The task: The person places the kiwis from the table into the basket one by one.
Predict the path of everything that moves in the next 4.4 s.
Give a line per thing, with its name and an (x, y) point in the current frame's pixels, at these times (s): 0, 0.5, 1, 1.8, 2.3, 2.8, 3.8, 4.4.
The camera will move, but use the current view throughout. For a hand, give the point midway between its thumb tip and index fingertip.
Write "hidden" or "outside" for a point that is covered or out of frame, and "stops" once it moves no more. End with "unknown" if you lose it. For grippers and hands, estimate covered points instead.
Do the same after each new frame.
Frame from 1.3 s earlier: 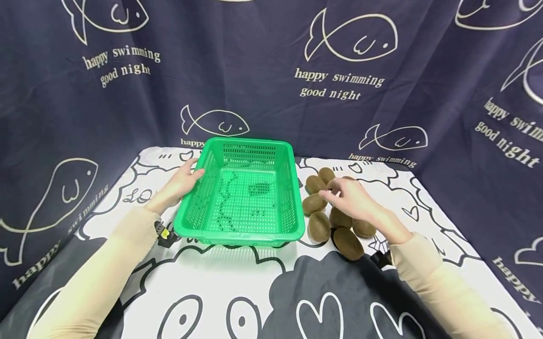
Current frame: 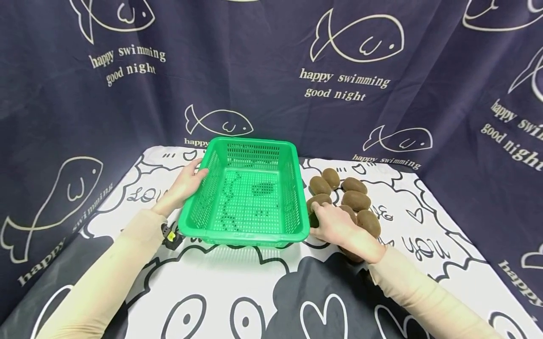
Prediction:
brown kiwi: (318, 223) (322, 202) (319, 185) (292, 183) (278, 195) (270, 208) (266, 218) (263, 226)
right hand: (315, 224) (325, 201) (324, 184) (293, 181) (277, 194) (268, 209) (266, 221) (275, 195)

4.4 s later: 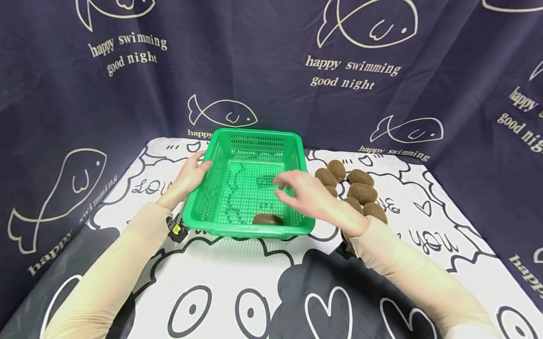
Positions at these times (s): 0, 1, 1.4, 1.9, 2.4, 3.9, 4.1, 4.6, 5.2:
brown kiwi: (331, 192) (320, 199) (321, 201) (321, 200) (322, 192) (286, 180) (280, 186) (271, 196) (273, 205)
right hand: (280, 189) (320, 197) (328, 204) (327, 204) (327, 195) (288, 182) (281, 188) (274, 199) (274, 206)

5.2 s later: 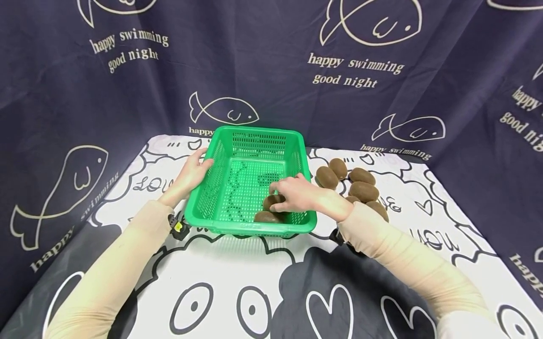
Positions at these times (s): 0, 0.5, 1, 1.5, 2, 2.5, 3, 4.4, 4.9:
brown kiwi: (358, 239) (358, 239) (358, 239) (356, 232) (354, 232) (348, 226) (338, 210) (314, 172) (294, 171)
right hand: (276, 204) (287, 192) (340, 197) (361, 231) (359, 234) (353, 229) (344, 214) (316, 174) (296, 172)

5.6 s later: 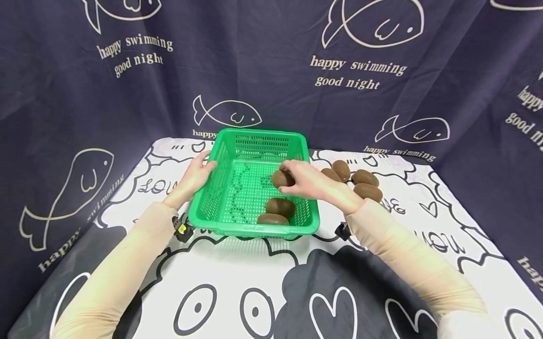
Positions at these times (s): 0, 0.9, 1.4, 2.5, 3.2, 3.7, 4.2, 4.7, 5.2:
brown kiwi: (284, 179) (281, 186) stops
brown kiwi: hidden hidden hidden (353, 210) (350, 207) (347, 207) (342, 200) (335, 186) (328, 177)
right hand: (285, 181) (282, 188) (287, 181) (357, 205) (355, 208) (351, 209) (345, 201) (340, 186) (331, 177)

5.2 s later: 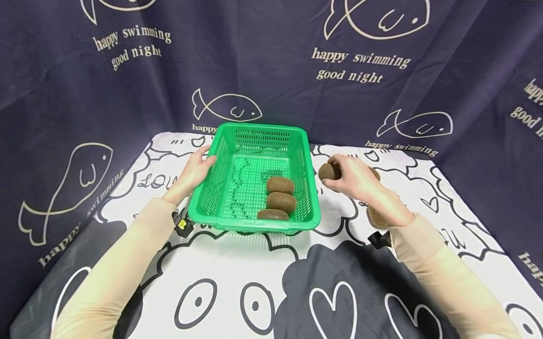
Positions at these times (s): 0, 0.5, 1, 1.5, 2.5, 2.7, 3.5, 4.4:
brown kiwi: (329, 173) (314, 168) (293, 176) (276, 187) (233, 198) stops
right hand: (332, 173) (316, 168) (293, 177) (275, 188) (303, 165) (323, 160) (331, 172) (330, 175)

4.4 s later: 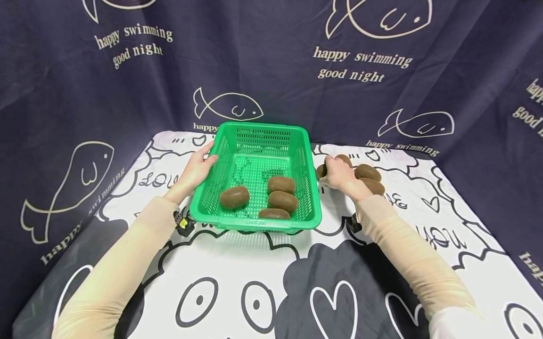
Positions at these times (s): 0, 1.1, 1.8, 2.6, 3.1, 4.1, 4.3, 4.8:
brown kiwi: (323, 171) (323, 162) (319, 152) (292, 162) (276, 174) (258, 192) (252, 196) (246, 199)
right hand: (332, 174) (327, 162) (324, 152) (294, 162) (278, 176) (258, 195) (252, 198) (246, 200)

